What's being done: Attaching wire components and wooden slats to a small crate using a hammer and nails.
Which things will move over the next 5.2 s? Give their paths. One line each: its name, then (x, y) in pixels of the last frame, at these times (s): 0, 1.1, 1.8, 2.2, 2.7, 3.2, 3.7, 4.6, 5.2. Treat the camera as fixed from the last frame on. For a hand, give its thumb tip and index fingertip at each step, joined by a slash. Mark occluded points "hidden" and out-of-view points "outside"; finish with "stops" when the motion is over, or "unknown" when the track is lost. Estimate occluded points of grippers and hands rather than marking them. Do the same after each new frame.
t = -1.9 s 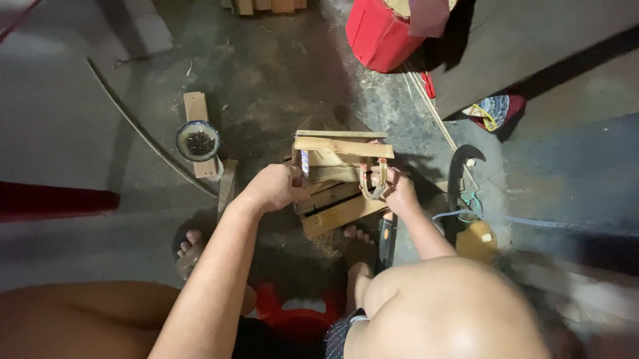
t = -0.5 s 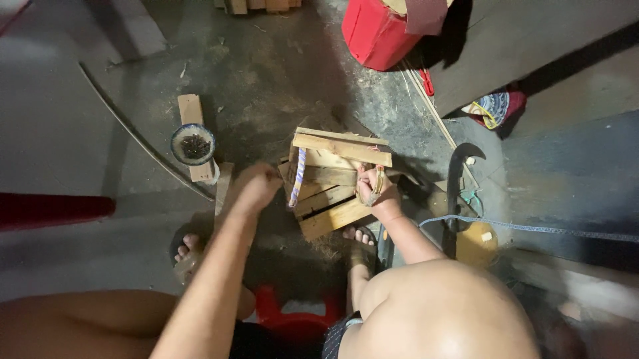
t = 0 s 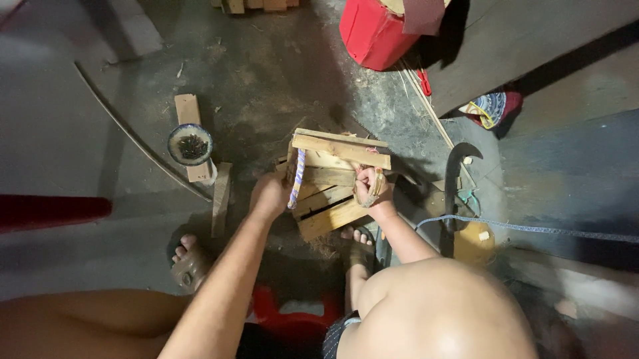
small wooden crate with hoop handles: (337, 166) (337, 169) (339, 139) (337, 148) (345, 148) (342, 155) (340, 160) (345, 162) (346, 163)
claw hammer with black grip: (383, 231) (383, 231) (383, 231) (383, 231) (397, 208) (411, 214) (403, 225) (399, 222) (398, 217)
left hand: (294, 187)/(290, 183) (291, 187)/(289, 183) (299, 156)/(297, 155) (312, 183)/(312, 176) (323, 181)/(317, 181) (304, 199)/(294, 196) (300, 205)/(294, 198) stops
right hand: (357, 180)/(360, 177) (358, 183)/(362, 183) (381, 196)/(388, 182) (402, 190)/(408, 182) (373, 238)/(390, 230) (393, 230)/(399, 238) (390, 241)/(392, 255) (391, 241)/(393, 256) (391, 237)/(393, 247)

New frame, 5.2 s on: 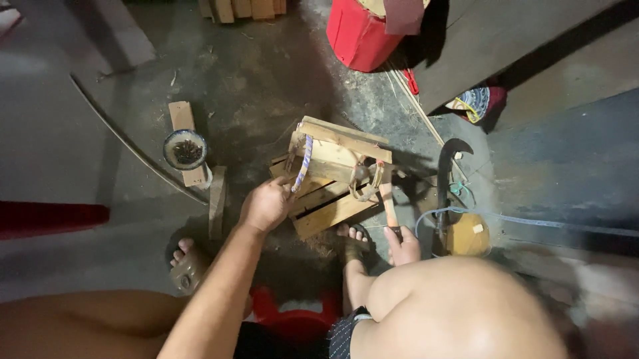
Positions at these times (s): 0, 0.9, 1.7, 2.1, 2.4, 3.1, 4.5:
claw hammer with black grip: (389, 207) (396, 202) (389, 208) (383, 226) (383, 226) (383, 226) (387, 212)
right hand: (386, 230)/(389, 240) (396, 227)/(407, 224) (379, 227)/(387, 231) (367, 183)/(371, 181) (351, 185)/(355, 173) (356, 183)/(356, 174) (383, 210)/(412, 205)

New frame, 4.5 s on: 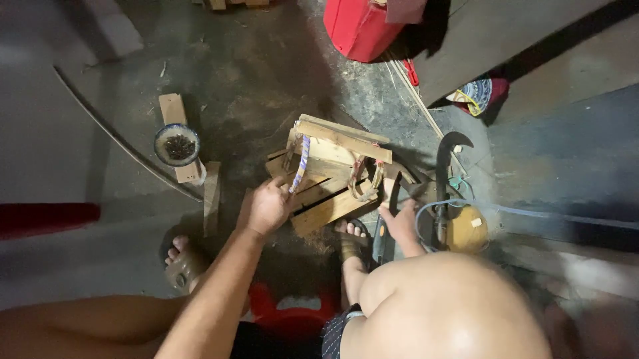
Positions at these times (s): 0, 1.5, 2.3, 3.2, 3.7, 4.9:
small wooden crate with hoop handles: (336, 155) (336, 159) (336, 159) (318, 146) (309, 140) (321, 160)
claw hammer with black grip: (384, 207) (391, 200) (389, 198) (397, 215) (386, 227) (386, 227)
left hand: (293, 198)/(282, 199) (295, 204)/(285, 205) (300, 194)/(287, 211) (290, 169)/(283, 176) (276, 146)/(272, 142) (288, 153)/(290, 144)
right hand: (380, 205)/(409, 200) (385, 210)/(389, 216) (384, 210)/(388, 222) (389, 228)/(404, 228) (360, 170)/(367, 147) (370, 147)/(367, 150)

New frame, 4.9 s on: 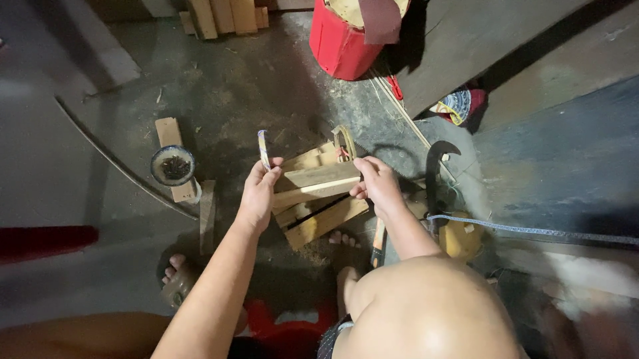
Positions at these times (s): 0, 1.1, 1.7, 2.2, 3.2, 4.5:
small wooden crate with hoop handles: (312, 174) (316, 160) (318, 152) (323, 167) (317, 157) (317, 157)
wide grayish wooden slat: (207, 216) (207, 216) (207, 216) (207, 216) (200, 215) (351, 192)
left hand: (280, 169)/(281, 160) (249, 163)/(259, 157) (277, 186)/(281, 181) (282, 202)/(285, 197) (210, 218)/(195, 221) (312, 193)/(321, 182)
right hand: (357, 160)/(356, 163) (360, 161)/(359, 158) (356, 174)/(356, 165) (354, 192)/(354, 183) (419, 204)/(415, 189) (402, 185)/(392, 174)

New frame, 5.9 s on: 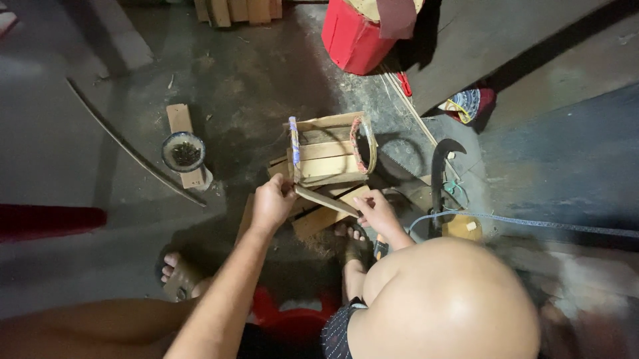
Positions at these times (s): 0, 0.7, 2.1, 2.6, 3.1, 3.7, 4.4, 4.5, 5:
small wooden crate with hoop handles: (330, 151) (330, 151) (331, 152) (327, 159) (332, 164) (326, 157) (326, 157) (326, 156) (324, 149)
wide grayish wooden slat: (329, 201) (335, 183) (337, 185) (328, 183) (329, 181) (323, 180) stops
left hand: (293, 194)/(291, 186) (294, 194)/(294, 185) (301, 181)/(301, 194) (294, 184)/(297, 181) (298, 183)/(289, 174) (290, 186)/(283, 171) (290, 179)/(290, 169) (284, 184)/(280, 174) (300, 161)/(276, 130)
right hand: (355, 199)/(362, 198) (375, 183)/(378, 172) (371, 183)/(375, 173) (360, 186)/(357, 176) (355, 191)/(353, 177) (351, 181)/(353, 177) (347, 187)/(355, 176) (348, 188)/(354, 175) (344, 188)/(346, 167)

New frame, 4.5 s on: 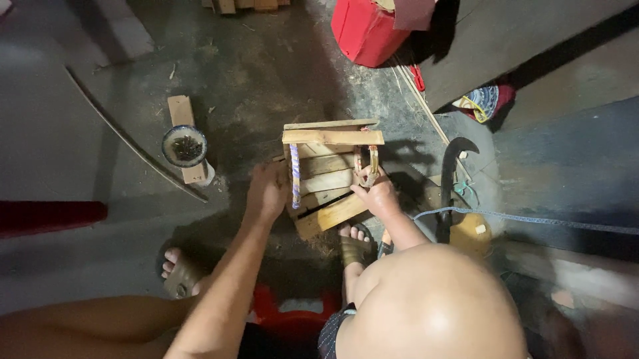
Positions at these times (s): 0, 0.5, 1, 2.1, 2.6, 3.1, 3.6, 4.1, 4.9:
left hand: (286, 184)/(282, 173) (303, 160)/(279, 127) (308, 168)/(292, 145) (290, 200)/(287, 195) (288, 195)/(288, 187) (291, 194)/(291, 184) (297, 191)/(295, 179) (295, 192)/(293, 181) (291, 189)/(291, 180)
right hand: (353, 188)/(360, 175) (349, 188)/(352, 166) (352, 189)/(352, 170) (352, 185)/(354, 169) (352, 190)/(362, 162) (355, 190)/(361, 169) stops

